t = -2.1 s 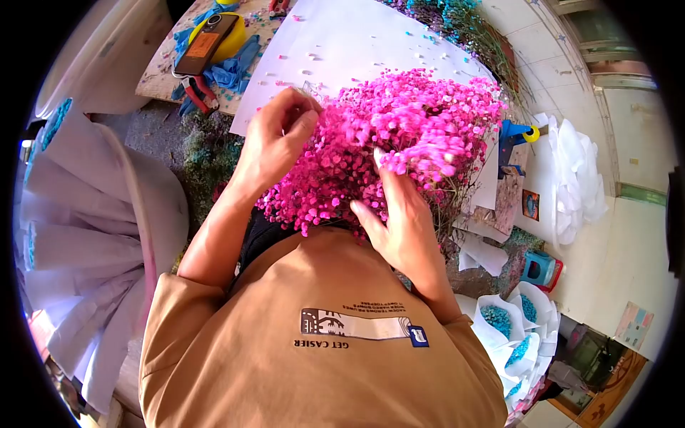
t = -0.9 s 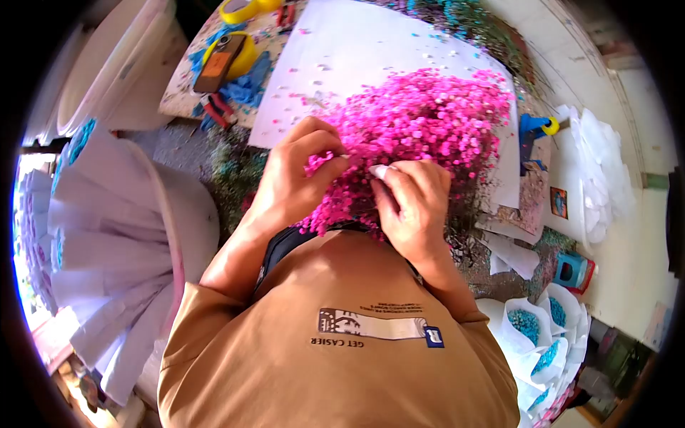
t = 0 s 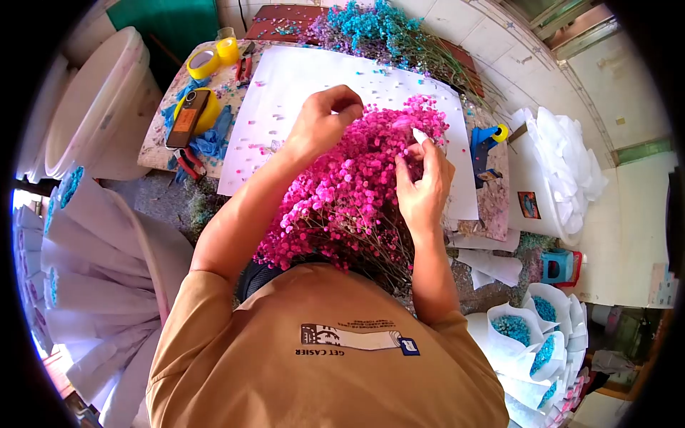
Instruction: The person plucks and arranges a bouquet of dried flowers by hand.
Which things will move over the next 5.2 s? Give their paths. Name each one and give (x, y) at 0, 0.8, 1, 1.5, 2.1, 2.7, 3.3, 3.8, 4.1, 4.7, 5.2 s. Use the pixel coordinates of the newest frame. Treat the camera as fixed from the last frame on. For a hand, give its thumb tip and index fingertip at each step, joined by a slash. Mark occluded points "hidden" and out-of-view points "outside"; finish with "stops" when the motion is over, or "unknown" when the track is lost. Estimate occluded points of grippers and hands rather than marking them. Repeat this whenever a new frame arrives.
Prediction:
pink dried flower bouquet: (359, 187) (362, 185) (363, 184) (362, 185) (364, 183) (367, 187) (368, 187) (370, 187) (368, 183) (374, 183) (371, 187)
left hand: (363, 118)/(364, 113) (379, 132)/(378, 121) (375, 115)/(373, 110) (391, 127)/(392, 119) (372, 113)/(375, 108) (386, 139)/(391, 125) (379, 135)/(374, 127) (387, 140)/(386, 129) (393, 120)/(395, 110) (400, 116)/(391, 117) (413, 140)/(410, 134)
right hand: (398, 160)/(420, 134) (400, 158)/(418, 134) (404, 154)/(422, 132) (405, 158)/(421, 136) (403, 157)/(420, 134) (397, 163)/(413, 137) (391, 168)/(404, 142) (387, 171)/(408, 142) (383, 177)/(406, 149) (418, 160)/(437, 143) (414, 153)/(425, 137)

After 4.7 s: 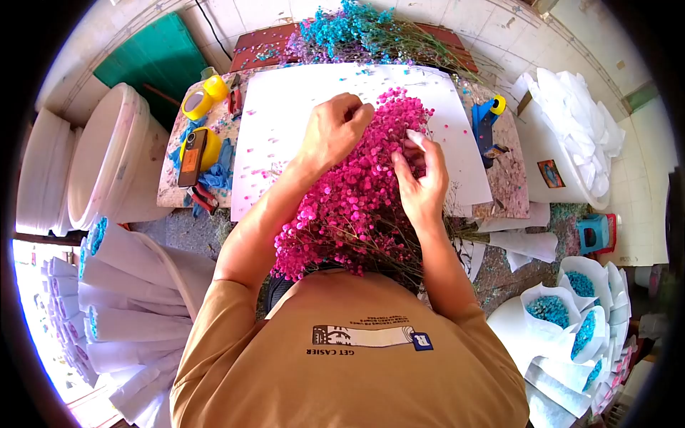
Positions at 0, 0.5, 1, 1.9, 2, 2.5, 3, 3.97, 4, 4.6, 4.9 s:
pink dried flower bouquet: (359, 187) (359, 191) (366, 193) (366, 193) (367, 190) (365, 195) (371, 201) (345, 197) (345, 198) (352, 193) (358, 189)
left hand: (368, 116)/(362, 119) (389, 136)/(386, 130) (376, 148)/(378, 142) (396, 135)/(399, 121) (394, 132)/(395, 118) (377, 148)/(390, 137) (376, 171)/(381, 162) (340, 284)/(346, 274) (338, 280)/(344, 270) (329, 227)/(330, 212) (330, 243)/(332, 232)
right hand: (399, 154)/(414, 133) (396, 148)/(403, 129) (410, 151)/(425, 122) (417, 150)/(422, 127) (416, 149)/(422, 128) (415, 150)/(420, 128) (411, 152)/(417, 125) (361, 245)/(361, 236) (358, 246)/(359, 239) (382, 230)/(386, 220) (372, 232)/(378, 224)

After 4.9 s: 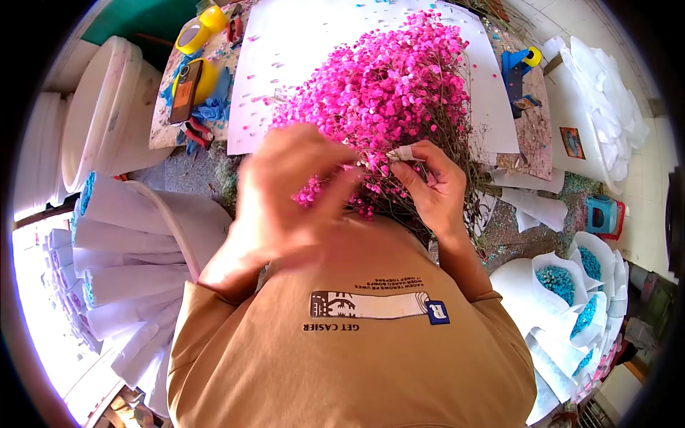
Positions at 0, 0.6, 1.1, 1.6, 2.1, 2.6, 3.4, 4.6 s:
pink dried flower bouquet: (380, 112) (382, 109) (389, 99) (348, 121) (369, 119) (384, 125) (400, 133) (406, 131)
small pale flower sprig: hidden hidden hidden (225, 126) (281, 103) stops
left hand: (346, 174)/(349, 159) (376, 168)/(379, 156) (368, 158)/(365, 151) (179, 111)/(189, 101) (287, 220)/(292, 196) (330, 199)/(341, 151) (376, 130)/(374, 114) (380, 127)/(397, 126)
right hand: (394, 166)/(401, 157) (391, 172)/(399, 165) (397, 172)/(397, 166) (370, 176)/(377, 157) (465, 70)/(468, 62) (464, 164)/(469, 108) (475, 148)/(465, 118) (469, 147)/(462, 116)

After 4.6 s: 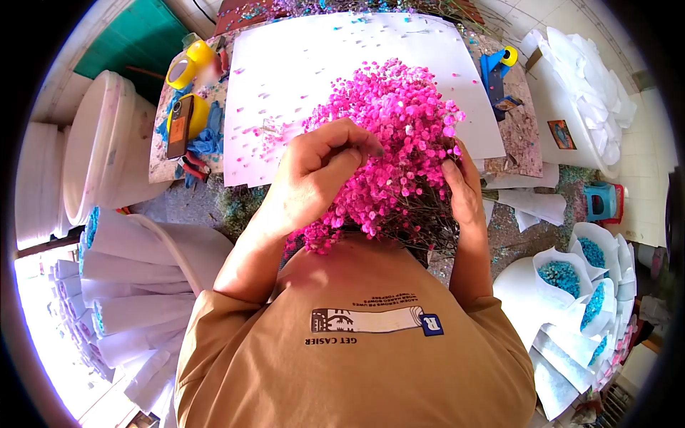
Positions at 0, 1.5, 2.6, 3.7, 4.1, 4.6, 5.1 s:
pink dried flower bouquet: (387, 152) (385, 152) (386, 147) (397, 140) (391, 148) (384, 149) (383, 153)
left hand: (358, 154)/(373, 151) (372, 148)/(368, 138) (353, 151)/(366, 157) (395, 154)/(399, 143) (358, 150)/(369, 132) (357, 179)/(367, 172) (324, 148)/(328, 142)
right hand: (448, 160)/(441, 129) (437, 163)/(459, 129) (394, 196)/(395, 187) (394, 208)/(388, 199) (390, 209)/(381, 200) (388, 210)/(380, 201) (427, 180)/(435, 165)

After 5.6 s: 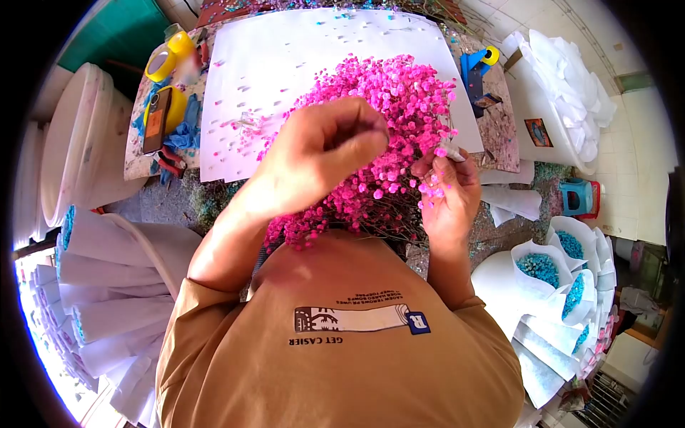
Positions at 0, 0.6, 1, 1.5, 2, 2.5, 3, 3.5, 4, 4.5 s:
pink dried flower bouquet: (375, 144) (370, 150) (380, 146) (375, 147) (377, 148) (375, 147) (379, 151) (348, 135) (339, 147) (342, 148)
left hand: (378, 142)/(382, 145) (358, 146)/(357, 139) (360, 135)/(376, 143) (369, 130)/(369, 141) (372, 176)/(376, 164) (398, 143)/(404, 132) (385, 152)/(390, 148) (366, 213)/(369, 206) (339, 113)/(337, 107) (346, 107)/(346, 105)
right hand: (439, 163)/(442, 148) (430, 167)/(432, 149) (435, 164)/(435, 150) (435, 167)/(436, 152) (432, 169)/(435, 150) (436, 182)/(442, 163) (447, 175)/(449, 154) (434, 177)/(443, 148) (386, 160)/(386, 149) (363, 127)/(368, 111)

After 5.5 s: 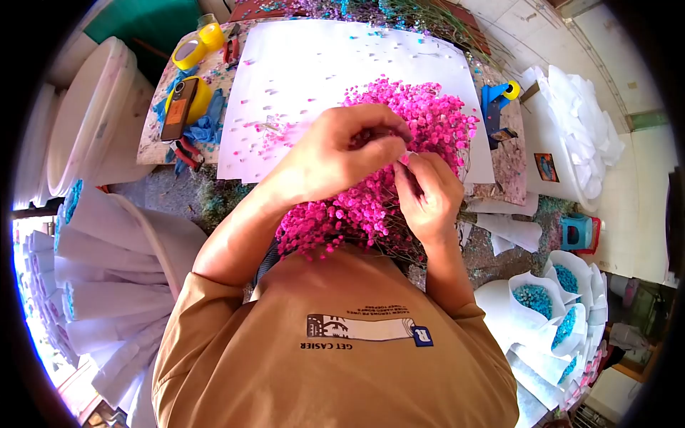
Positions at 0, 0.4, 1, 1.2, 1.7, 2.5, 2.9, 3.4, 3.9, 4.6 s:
pink dried flower bouquet: (380, 169) (380, 171) (366, 167) (367, 168) (365, 167) (356, 161) stops
left hand: (393, 137)/(402, 137) (392, 154)/(392, 152) (368, 122)/(365, 118) (367, 130)/(362, 125) (351, 143)/(351, 147) (294, 154)/(307, 153) (319, 167)/(324, 161) (266, 152)/(271, 158) (306, 186)/(309, 172) (333, 152)/(334, 147)
right hand: (402, 163)/(407, 159) (401, 165)/(405, 160) (409, 164)/(415, 156) (413, 163)/(421, 158) (418, 157)/(426, 148) (352, 204)/(354, 172) (334, 211)/(335, 179) (340, 216)/(334, 188) (342, 214)/(335, 189) (338, 219)/(333, 196)

